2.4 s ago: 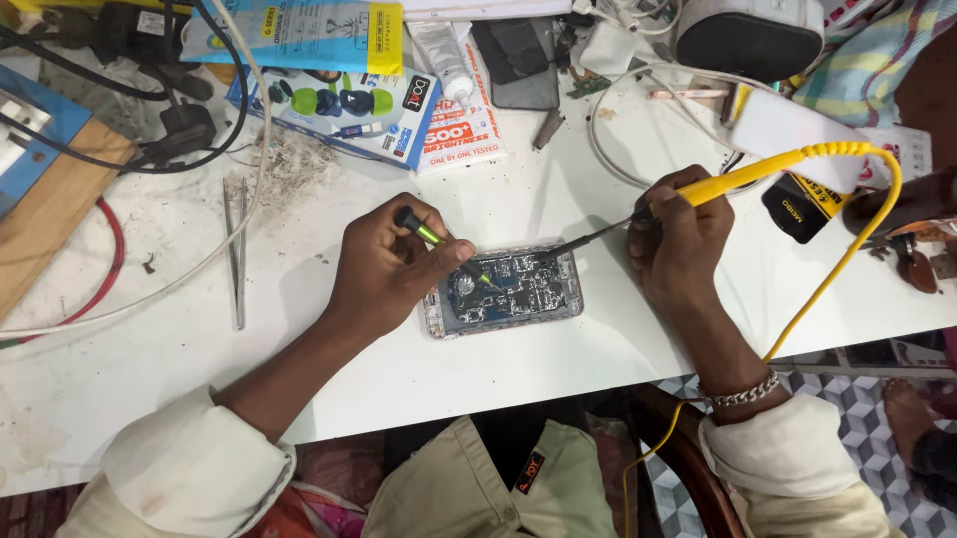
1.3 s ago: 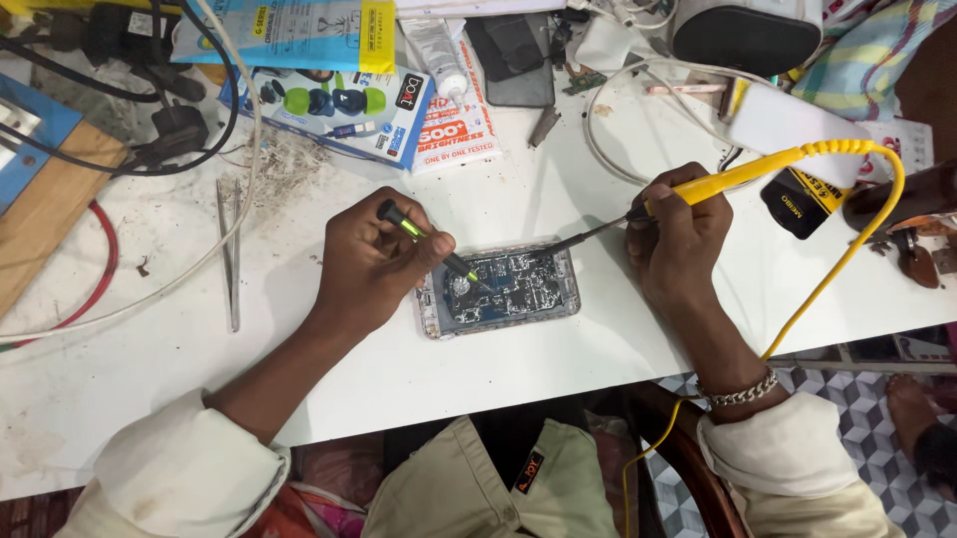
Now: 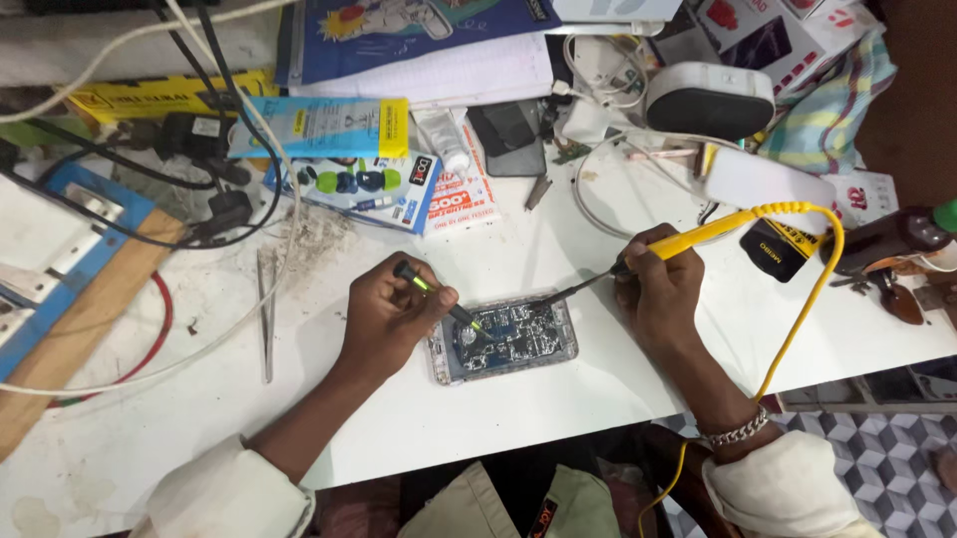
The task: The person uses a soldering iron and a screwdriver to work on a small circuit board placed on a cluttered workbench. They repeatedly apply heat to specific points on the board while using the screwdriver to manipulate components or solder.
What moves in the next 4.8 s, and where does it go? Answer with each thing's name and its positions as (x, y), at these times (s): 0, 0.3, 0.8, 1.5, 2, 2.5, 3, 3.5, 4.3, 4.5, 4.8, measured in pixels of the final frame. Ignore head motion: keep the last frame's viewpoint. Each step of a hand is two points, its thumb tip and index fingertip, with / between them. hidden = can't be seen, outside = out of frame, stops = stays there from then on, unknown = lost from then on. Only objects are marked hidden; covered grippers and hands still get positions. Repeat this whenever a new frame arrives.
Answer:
yellow soldering iron: (648, 253) (646, 253) (642, 253) (647, 251) (638, 254) (636, 248) (638, 245) (629, 237) (626, 235) stops
black and green screwdriver: (444, 303) (446, 301) (451, 305) (438, 293) (442, 299) (442, 296) (439, 294) (445, 277) (451, 280) (458, 284) (461, 289)
left hand: (452, 293)/(435, 293) (453, 295)/(436, 292) (460, 301)/(442, 297) (434, 282)/(422, 280) (447, 290)/(431, 287) (446, 288)/(431, 283) (431, 278)/(427, 276) (438, 252)/(440, 254) (446, 261)/(443, 256) (452, 267)/(447, 260) (463, 280)/(457, 264)
right hand: (633, 249)/(633, 253) (634, 250)/(632, 255) (633, 249)/(628, 254) (635, 249)/(634, 251) (626, 251)/(625, 253) (623, 243)/(621, 249) (635, 237)/(633, 248) (625, 228)/(624, 236) (621, 226)/(616, 236) stops

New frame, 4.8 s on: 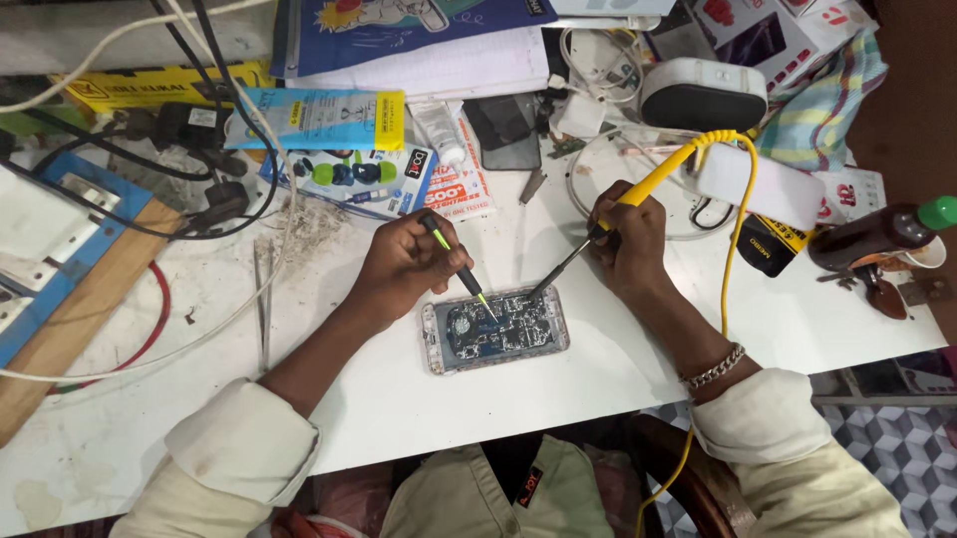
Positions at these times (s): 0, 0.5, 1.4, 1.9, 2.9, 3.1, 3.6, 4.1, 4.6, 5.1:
left hand: (460, 258)/(455, 243) (471, 269)/(459, 258) (467, 269)/(457, 255) (461, 264)/(452, 252) (442, 241)/(437, 241) (453, 256)/(448, 252) (459, 264)/(452, 257) stops

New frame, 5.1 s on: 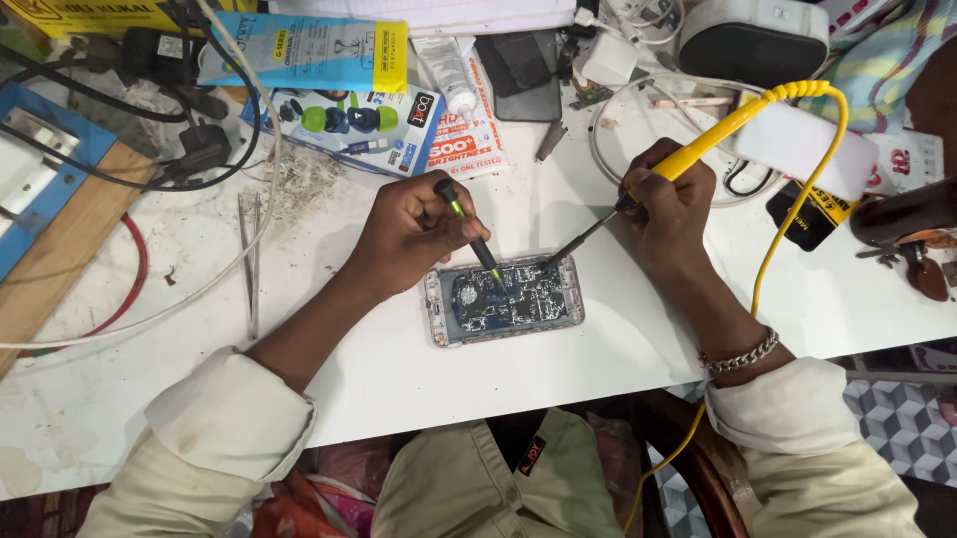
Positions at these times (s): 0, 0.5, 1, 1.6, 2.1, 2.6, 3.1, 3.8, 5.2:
left hand: (476, 225)/(469, 216) (474, 224)/(466, 217) (471, 215)/(463, 209) (458, 193)/(456, 205) (474, 219)/(465, 219) stops

